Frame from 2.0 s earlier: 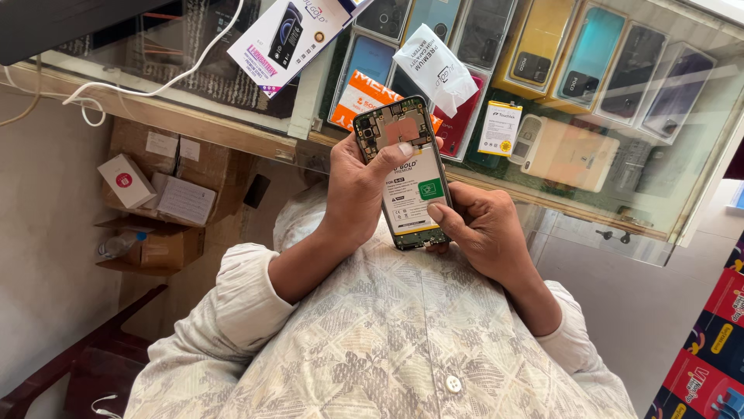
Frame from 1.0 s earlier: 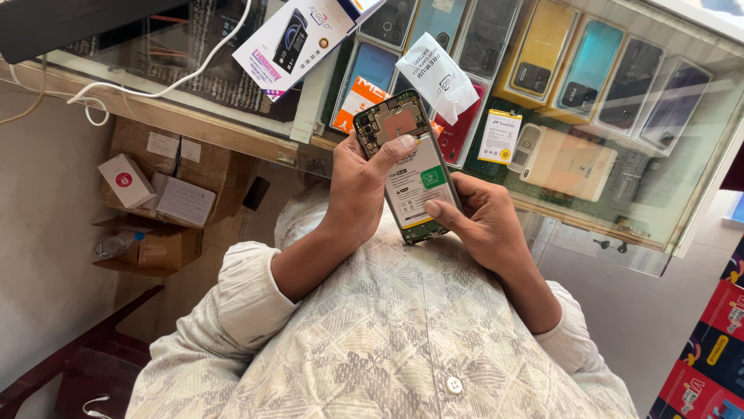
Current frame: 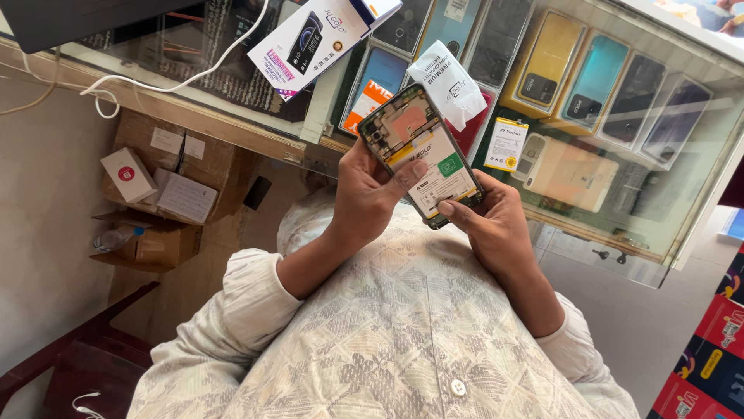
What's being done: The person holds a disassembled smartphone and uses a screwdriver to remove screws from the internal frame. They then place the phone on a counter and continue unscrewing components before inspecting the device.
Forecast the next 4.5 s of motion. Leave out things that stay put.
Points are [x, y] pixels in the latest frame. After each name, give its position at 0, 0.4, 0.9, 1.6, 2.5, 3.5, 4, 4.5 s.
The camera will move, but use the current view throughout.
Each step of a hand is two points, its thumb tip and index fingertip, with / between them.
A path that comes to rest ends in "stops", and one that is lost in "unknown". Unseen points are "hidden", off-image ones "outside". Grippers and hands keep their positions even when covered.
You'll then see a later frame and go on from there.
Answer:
opened smartphone with exposed battery: [421, 157] [408, 203] [374, 182] [353, 254] outside outside outside outside
left hand: [419, 168]/[410, 137] [347, 167]/[380, 162] [376, 183]/[381, 177] [350, 260]/[365, 259] outside outside outside outside
right hand: [445, 205]/[442, 179] [452, 218]/[445, 193] [419, 175]/[416, 154] [388, 264]/[396, 243] outside outside outside outside

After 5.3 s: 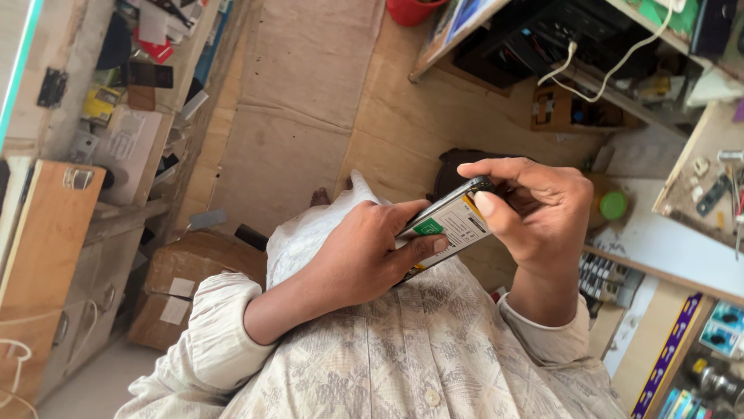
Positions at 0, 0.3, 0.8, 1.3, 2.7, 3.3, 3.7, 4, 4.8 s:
opened smartphone with exposed battery: [442, 230] [444, 248] [493, 281] [602, 317] [729, 248] [695, 220] [608, 191] [567, 170] [539, 166]
left hand: [446, 243]/[429, 232] [448, 259]/[432, 248] [498, 290]/[480, 280] [613, 327]/[598, 312] outside/[726, 235] [711, 213]/[693, 204] [619, 182]/[607, 180] [575, 160]/[566, 160] [548, 156]/[540, 158]
right hand: [486, 193]/[474, 170] [485, 215]/[477, 206] [536, 255]/[530, 241] [644, 304]/[637, 282] outside/[732, 229] [656, 180]/[647, 175] [614, 46]/[614, 46] outside outside

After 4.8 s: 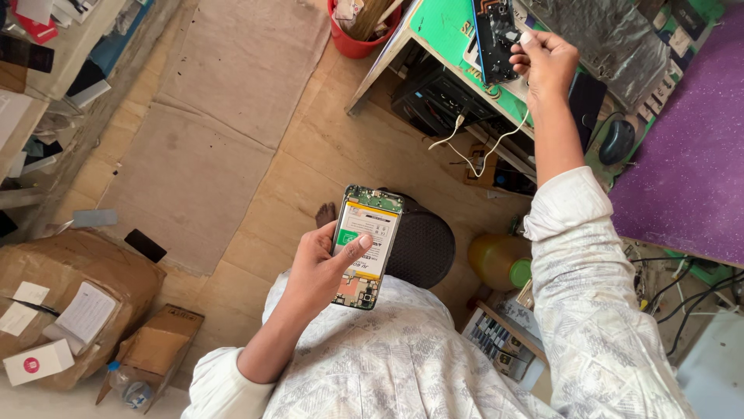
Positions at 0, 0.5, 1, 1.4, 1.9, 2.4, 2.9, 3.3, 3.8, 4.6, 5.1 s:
opened smartphone with exposed battery: [365, 247] [360, 250] [348, 252] [354, 250] [364, 261] [427, 281] [512, 371] outside outside [526, 418] [507, 397]
small black speaker cover piece: [510, 36] [519, 42] [533, 31] [535, 42] [586, 93] [583, 234] [576, 356] [575, 397] [569, 381] [546, 388] [528, 356]
left hand: [370, 239]/[374, 236] [364, 241]/[371, 237] [352, 244]/[359, 239] [357, 242]/[364, 239] [369, 254]/[373, 249] [434, 277]/[436, 265] [525, 368]/[522, 353] [548, 413]/[542, 396] [562, 402]/[549, 393] [545, 395]/[518, 407] [529, 366]/[506, 371]
right hand: [524, 30]/[521, 31] [521, 35]/[526, 35] [529, 28]/[542, 13] [557, 24]/[553, 21] [601, 72]/[600, 53] [599, 235]/[581, 208] [604, 366]/[613, 368] [586, 402]/[602, 399] [585, 387]/[600, 385] [576, 407]/[569, 385] [553, 374]/[546, 359]

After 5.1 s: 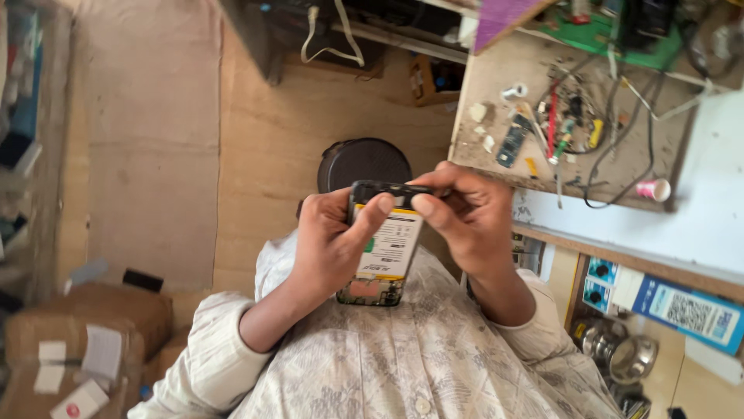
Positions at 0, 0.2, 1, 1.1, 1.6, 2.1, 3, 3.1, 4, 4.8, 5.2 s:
opened smartphone with exposed battery: [384, 243] [388, 234] [421, 214] [434, 218] [459, 246] [465, 249] [344, 222] [311, 238] [87, 345] outside outside
small black speaker cover piece: [392, 193] [401, 183] [420, 159] [427, 164] [437, 198] [438, 202] [296, 205] [263, 225] [140, 397] outside outside
red rubber band: hidden hidden hidden hidden hidden hidden [363, 190] [328, 200] [22, 252] outside outside
left hand: [388, 199]/[383, 221] [393, 186]/[381, 216] [410, 161]/[417, 176] [419, 170]/[428, 181] [431, 205]/[440, 210] [432, 210]/[442, 213] [294, 223]/[311, 209] [265, 242]/[281, 225] [90, 371]/[90, 337] outside outside
right hand: [421, 199]/[416, 189] [426, 190]/[418, 178] outside [721, 189]/[728, 183] outside outside [372, 192]/[374, 188] [333, 201]/[338, 196] [31, 245]/[34, 247] outside outside

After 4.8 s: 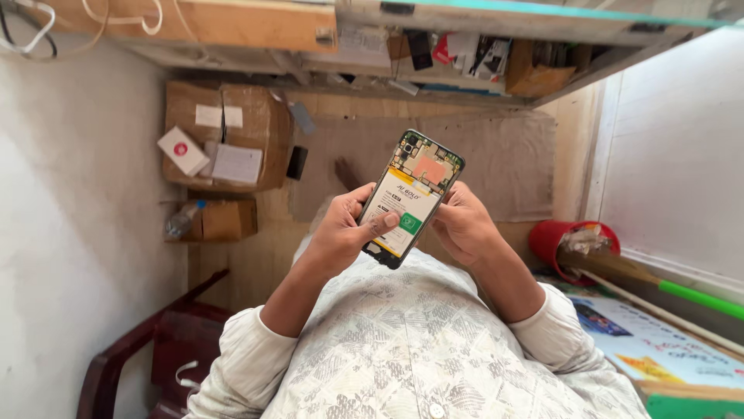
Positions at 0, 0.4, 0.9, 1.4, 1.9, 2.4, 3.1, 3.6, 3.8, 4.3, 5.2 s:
opened smartphone with exposed battery: [409, 199] [413, 122] outside outside [461, 3] outside outside outside outside outside outside
small black speaker cover piece: [381, 254] [343, 157] [377, 21] [399, 35] [420, 47] [424, 15] outside outside outside outside outside
red rubber band: [407, 156] [412, 49] outside outside outside outside outside outside outside outside outside
left hand: [395, 217]/[403, 199] [381, 129]/[407, 126] outside outside [448, 8]/outside outside outside outside outside outside outside
right hand: [423, 196]/[407, 190] [481, 11]/[421, 32] outside outside outside outside outside outside outside outside outside

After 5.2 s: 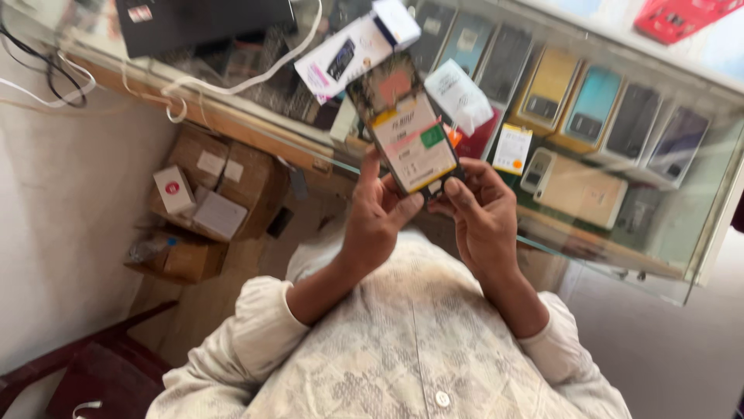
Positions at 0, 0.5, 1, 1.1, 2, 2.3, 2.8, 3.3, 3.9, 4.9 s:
opened smartphone with exposed battery: [406, 128] [418, 152] [442, 223] [444, 245] [362, 270] [371, 310] outside outside outside [350, 301]
small black speaker cover piece: [436, 187] [451, 202] [499, 245] [503, 255] [404, 262] [412, 310] outside outside outside [382, 266]
red rubber band: [410, 135] [420, 158] [446, 224] [446, 244] [352, 278] [359, 313] outside outside outside [351, 301]
blue-edged black phone back cover holding screws: hidden hidden hidden hidden hidden outside outside outside outside [507, 331]
left hand: [421, 196]/[397, 139] [437, 212]/[415, 159] [341, 197]/[420, 210] [346, 185]/[431, 215] [396, 246]/[382, 263] [411, 291]/[411, 308] outside outside outside [380, 262]/[409, 263]
right hand: [456, 184]/[452, 168] [477, 191]/[467, 182] [508, 225]/[497, 215] [505, 231]/[491, 224] [414, 282]/[419, 267] [415, 330]/[419, 320] outside outside outside [474, 343]/[533, 371]

